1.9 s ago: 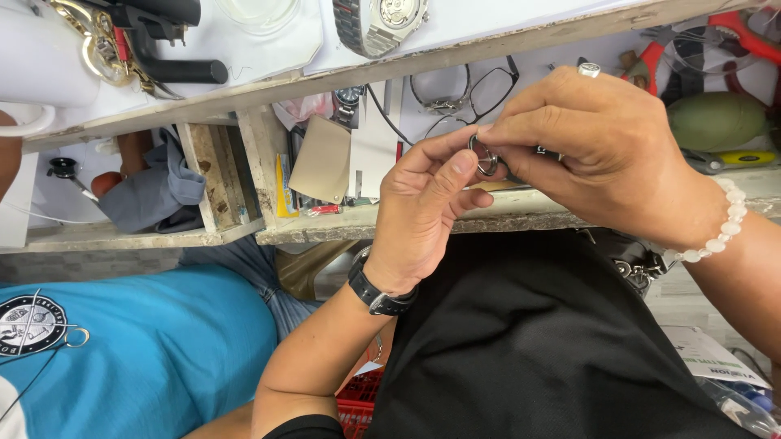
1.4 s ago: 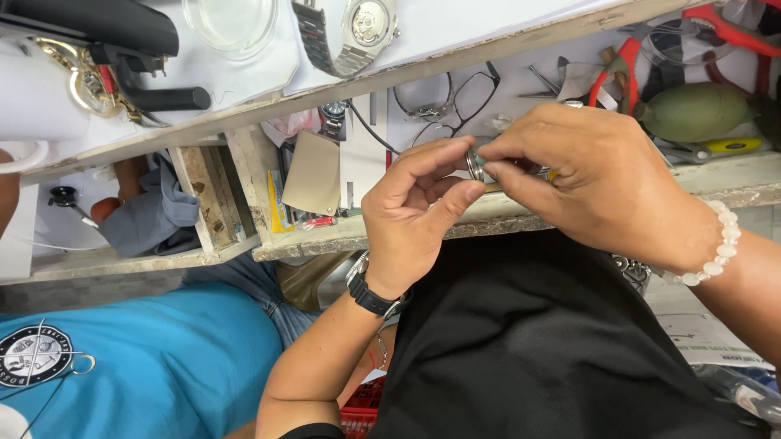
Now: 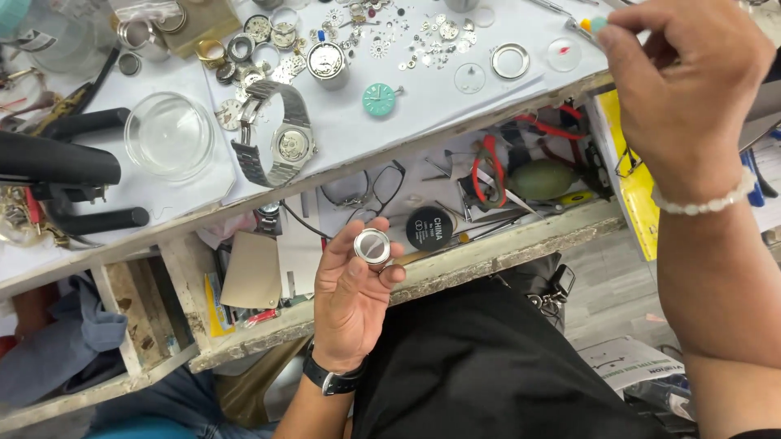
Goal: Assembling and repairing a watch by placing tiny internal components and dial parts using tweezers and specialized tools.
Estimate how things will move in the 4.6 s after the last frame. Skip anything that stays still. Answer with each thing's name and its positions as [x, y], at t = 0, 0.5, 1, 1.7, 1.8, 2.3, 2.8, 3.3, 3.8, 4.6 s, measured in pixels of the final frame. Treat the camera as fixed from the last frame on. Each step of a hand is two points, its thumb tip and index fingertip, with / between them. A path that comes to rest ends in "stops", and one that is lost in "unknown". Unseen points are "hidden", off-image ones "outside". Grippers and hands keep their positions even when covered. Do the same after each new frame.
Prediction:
round steel watch case back with glass window: [372, 246] [342, 245] [366, 239] [411, 245] [408, 243] [396, 251] [405, 322] [405, 343] [359, 155] [345, 137]
green rubber air blower bulb: [542, 179] [542, 179] [530, 178] [444, 240] [440, 227] [542, 177] [534, 174] stops
left hand: [360, 262]/[360, 226] [324, 256]/[328, 219] [343, 248]/[362, 213] [389, 246]/[412, 214] [385, 244]/[409, 216] [399, 264]/[397, 231] [417, 349]/[432, 215] [391, 361]/[435, 229] [302, 173]/[215, 137] [252, 166]/[229, 156]
right hand: [613, 23]/[611, 40] [516, 112]/[524, 119] [523, 193]/[507, 159] [478, 206]/[443, 211] [475, 202]/[445, 211] [499, 182]/[515, 164] [440, 354]/[414, 335] [417, 352]/[408, 348] [349, 172]/[363, 135] [293, 153]/[296, 153]

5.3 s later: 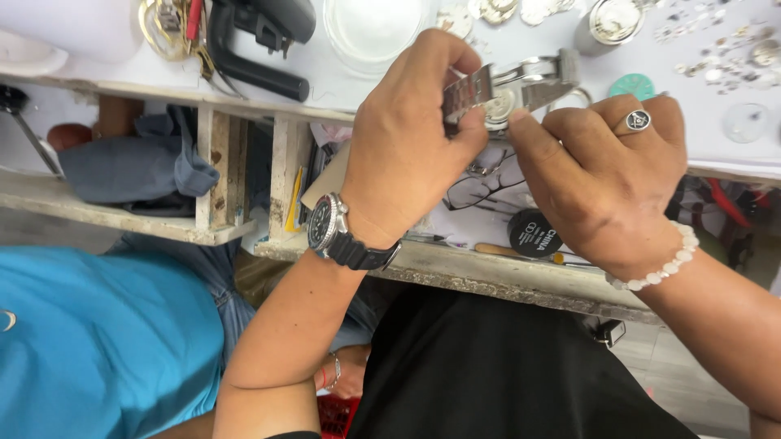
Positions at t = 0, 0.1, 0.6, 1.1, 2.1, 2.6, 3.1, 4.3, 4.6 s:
round steel watch case back with glass window: [572, 100] [572, 100] [572, 100] [572, 100] [572, 100] [572, 100] [572, 100] [584, 160] [530, 134]
green rubber air blower bulb: [710, 250] [710, 250] [693, 242] [678, 235] [649, 141] [638, 153] [664, 258] hidden hidden
silver wristwatch with steel link bracelet: [495, 98] [500, 97] [507, 91] [507, 91] [503, 112] [506, 108] [508, 106] [501, 103] [495, 106]
left hand: [468, 111]/[465, 74] [472, 109]/[464, 78] [463, 164]/[411, 96] [464, 194]/[424, 138] [492, 155]/[465, 132] [489, 149]/[466, 124] [482, 177]/[433, 116] [475, 141]/[453, 106] [473, 136]/[454, 105]
right hand: [540, 101]/[518, 114] [517, 132]/[542, 142] [597, 204]/[632, 198] [646, 259]/[688, 204] outside/[699, 75] outside/[649, 97] [611, 249]/[656, 247] [558, 177]/[567, 126] [501, 159]/[552, 125]

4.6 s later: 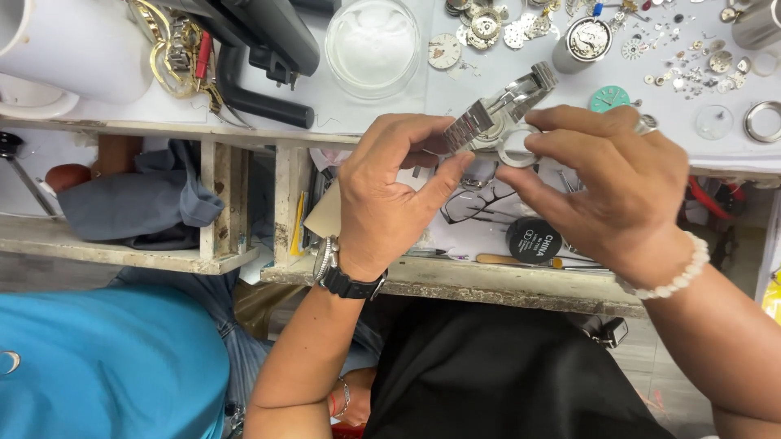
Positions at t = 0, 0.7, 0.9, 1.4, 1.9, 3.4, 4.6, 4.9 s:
round steel watch case back with glass window: [519, 146] [501, 133] [489, 133] hidden hidden hidden hidden hidden
right hand: [494, 171]/[537, 137] [499, 142]/[514, 113] [485, 137]/[501, 114] [486, 136]/[498, 120] [489, 138]/[490, 132] [521, 144]/[482, 133] [525, 157]/[480, 138] [520, 155]/[486, 139]

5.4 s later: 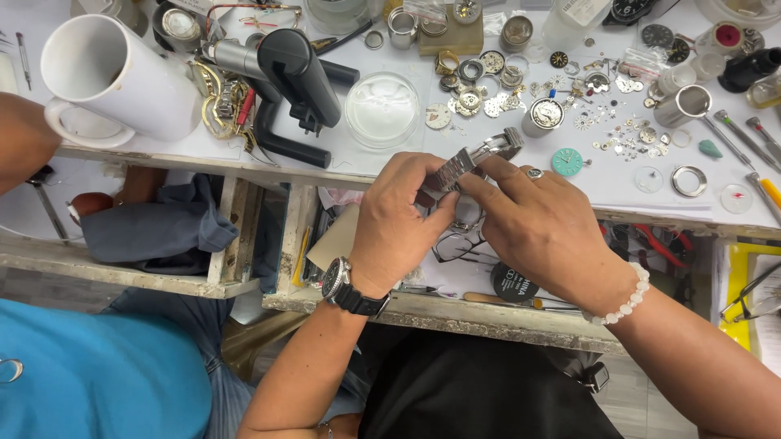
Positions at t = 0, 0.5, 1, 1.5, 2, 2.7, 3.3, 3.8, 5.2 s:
silver wristwatch with steel link bracelet: [465, 165] [465, 165] [482, 242] [494, 262] [490, 267] [492, 257] [498, 256] [486, 263] [491, 242]
left hand: [447, 195]/[445, 175] [451, 181]/[446, 169] [452, 246]/[461, 228] [494, 278]/[499, 219] [477, 255]/[488, 222] [489, 247]/[504, 209] [495, 247]/[507, 208] [492, 238]/[509, 220] [480, 246]/[491, 199]
right hand: [502, 206]/[468, 181] [480, 196]/[472, 176] [489, 239]/[509, 206] [492, 242]/[480, 251] [494, 237]/[475, 257] [503, 237]/[482, 243] [520, 237]/[496, 234] [501, 253]/[487, 252] [499, 231]/[490, 253]

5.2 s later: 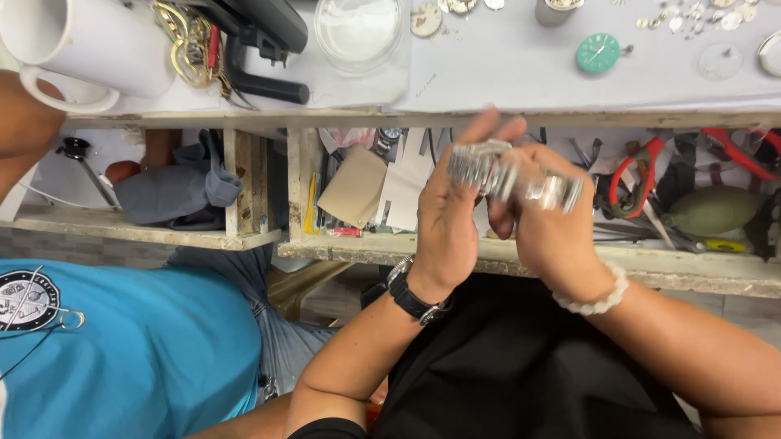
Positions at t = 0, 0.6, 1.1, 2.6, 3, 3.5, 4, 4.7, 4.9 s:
silver wristwatch with steel link bracelet: [494, 167] [498, 182] [474, 206] [471, 202] [476, 208] [499, 203] [491, 197] [505, 192] [501, 197]
left hand: [468, 172]/[492, 114] [489, 186]/[492, 130] [463, 190]/[485, 158] [433, 188]/[464, 175] [452, 217]/[456, 184] [475, 218]/[484, 190] [483, 200]/[482, 188] [487, 188]/[495, 167] [463, 170]/[447, 155]
right hand: [508, 154]/[499, 181] [510, 138]/[500, 194] [504, 201]/[484, 206] [490, 245]/[520, 237] [471, 219]/[479, 202] [520, 193]/[484, 182] [504, 200]/[493, 184] [504, 228]/[501, 182] [492, 227]/[518, 182]

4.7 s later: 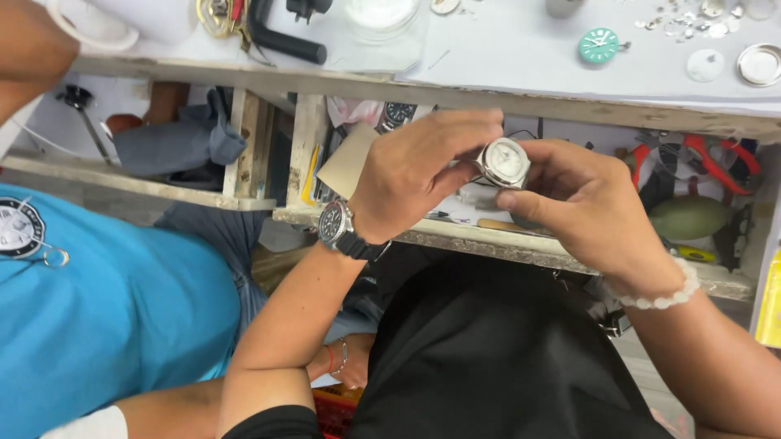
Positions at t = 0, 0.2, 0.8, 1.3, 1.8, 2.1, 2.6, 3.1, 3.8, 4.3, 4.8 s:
silver wristwatch with steel link bracelet: [503, 163] [498, 170] [499, 165] [492, 159] [491, 156] [494, 158] [493, 160] [484, 131] [463, 100] [472, 93] [521, 111]
left hand: [486, 158]/[498, 132] [465, 141]/[453, 119] [491, 177]/[481, 117] [479, 162]/[476, 111] [470, 164]/[460, 103] [470, 162]/[467, 107] [469, 166]/[461, 113] [468, 147]/[441, 97] [421, 86]/[433, 33] [452, 81]/[459, 20] [509, 122]/[521, 53]
right hand: [498, 199]/[499, 159] [486, 201]/[515, 160] [486, 191]/[522, 157] [475, 193]/[520, 157] [493, 177]/[529, 149] [508, 171]/[532, 150] [503, 168]/[531, 155] [495, 153]/[523, 118] [466, 141]/[490, 113] [488, 132]/[529, 79] [549, 122]/[550, 108]

